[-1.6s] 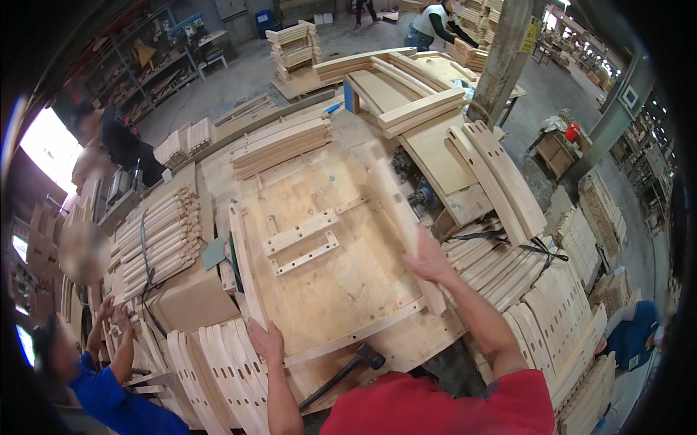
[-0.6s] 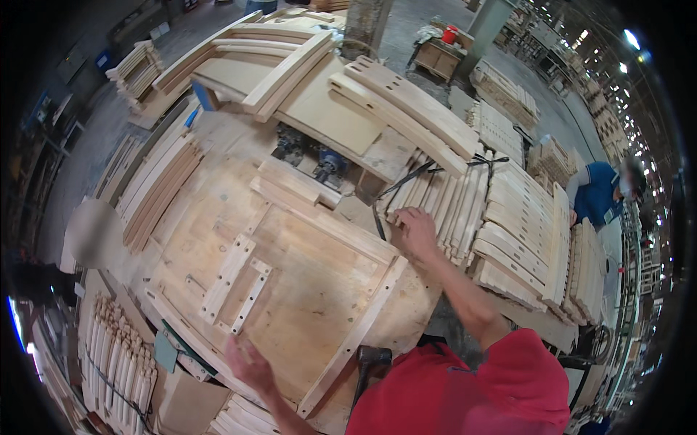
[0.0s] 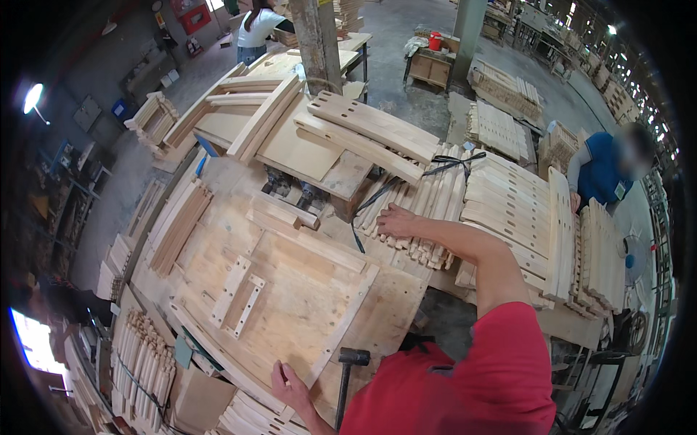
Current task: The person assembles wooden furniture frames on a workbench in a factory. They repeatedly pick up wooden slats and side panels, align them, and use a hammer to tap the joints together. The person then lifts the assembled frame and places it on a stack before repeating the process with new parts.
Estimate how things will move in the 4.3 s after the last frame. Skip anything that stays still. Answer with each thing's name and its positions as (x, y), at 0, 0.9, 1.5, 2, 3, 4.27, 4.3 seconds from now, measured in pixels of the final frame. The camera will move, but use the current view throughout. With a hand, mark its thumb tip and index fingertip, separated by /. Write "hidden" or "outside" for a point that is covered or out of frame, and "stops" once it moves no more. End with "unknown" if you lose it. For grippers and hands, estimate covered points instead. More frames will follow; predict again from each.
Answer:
narrow wooden slat with tenon ends: hidden (219, 333) (209, 330) (253, 299) (273, 295) (232, 194) (231, 194)
left hand: (283, 366)/(277, 362) (216, 335)/(213, 329) (181, 340)/(183, 325) (254, 307)/(247, 299) (279, 297)/(264, 282) (223, 213)/(224, 211) (223, 213)/(224, 211)
right hand: (389, 235)/(383, 230) (293, 307)/(285, 292) (285, 307)/(283, 306) (285, 262)/(284, 241) (315, 254)/(311, 245) (404, 233)/(413, 223) (404, 231)/(415, 219)

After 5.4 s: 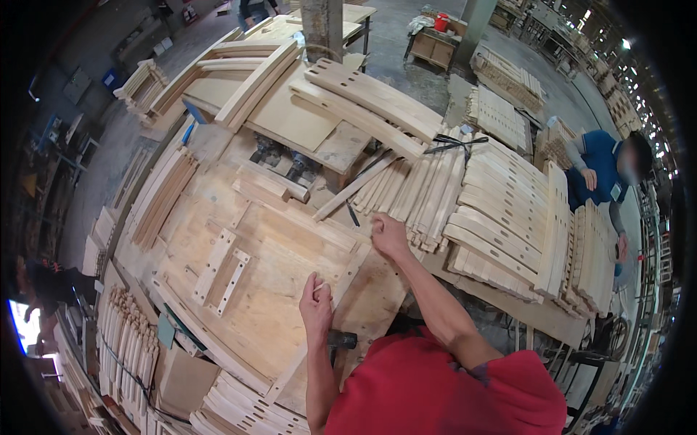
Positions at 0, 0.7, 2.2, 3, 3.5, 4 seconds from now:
curved wooden side rail with slots: (205, 337) (205, 337) (210, 317) (208, 313) (206, 311) (210, 316)
narrow wooden slat with tenon ends: (355, 187) (310, 253) (238, 265) (238, 268) (240, 267) (227, 272)
wide flat wooden slat with holes: (158, 194) (158, 194) (158, 194) (158, 194) (158, 194) (163, 180)
left hand: (326, 285)/(315, 273) (332, 281)/(322, 267) (241, 348)/(224, 348) (246, 354)/(231, 351) stops
right hand: (378, 230)/(375, 217) (296, 276)/(285, 269) (219, 309)/(217, 306) (229, 314)/(217, 311) (229, 314)/(220, 312) (168, 177)/(157, 171)

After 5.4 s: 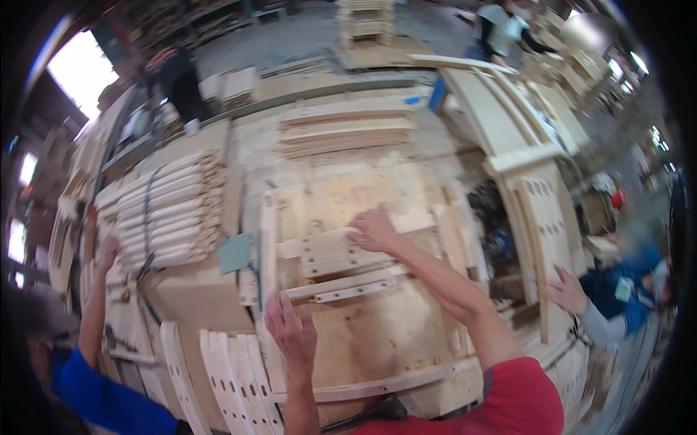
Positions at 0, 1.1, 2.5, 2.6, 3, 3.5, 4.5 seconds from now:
curved wooden side rail with slots: (453, 261) (450, 270) (445, 274) (445, 275) (442, 272) (433, 278) (428, 275)
wide flat wooden slat with holes: (357, 235) (355, 235) (348, 235) stops
black rubber mallet: (370, 414) (370, 414) (370, 414) (370, 414) (370, 414) (370, 414) (356, 417)
left hand: (302, 309)/(284, 293) (369, 229)/(360, 222) (422, 267)/(415, 256) (423, 268)/(416, 256) (420, 270)/(413, 253) (404, 283)/(394, 263) (371, 418)/(364, 410)
right hand: (347, 237)/(348, 226) (450, 308)/(465, 293) (443, 313)/(456, 297) (442, 314)/(456, 298) (436, 317)/(452, 301) (431, 319)/(449, 302) (318, 270)/(327, 229)

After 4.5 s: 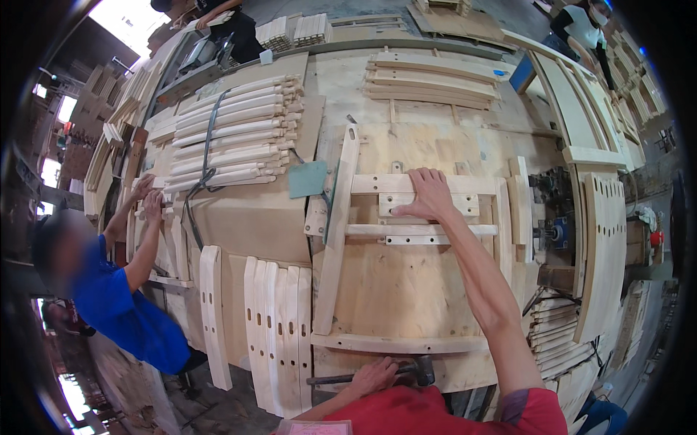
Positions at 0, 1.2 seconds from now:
wide flat wooden slat with holes: (425, 184) (410, 189)
black rubber mallet: (387, 374) (322, 215)
left hand: (400, 379)/(396, 368) (325, 215)/(318, 227)
right hand: (394, 212)/(411, 174) (376, 208)/(391, 176)

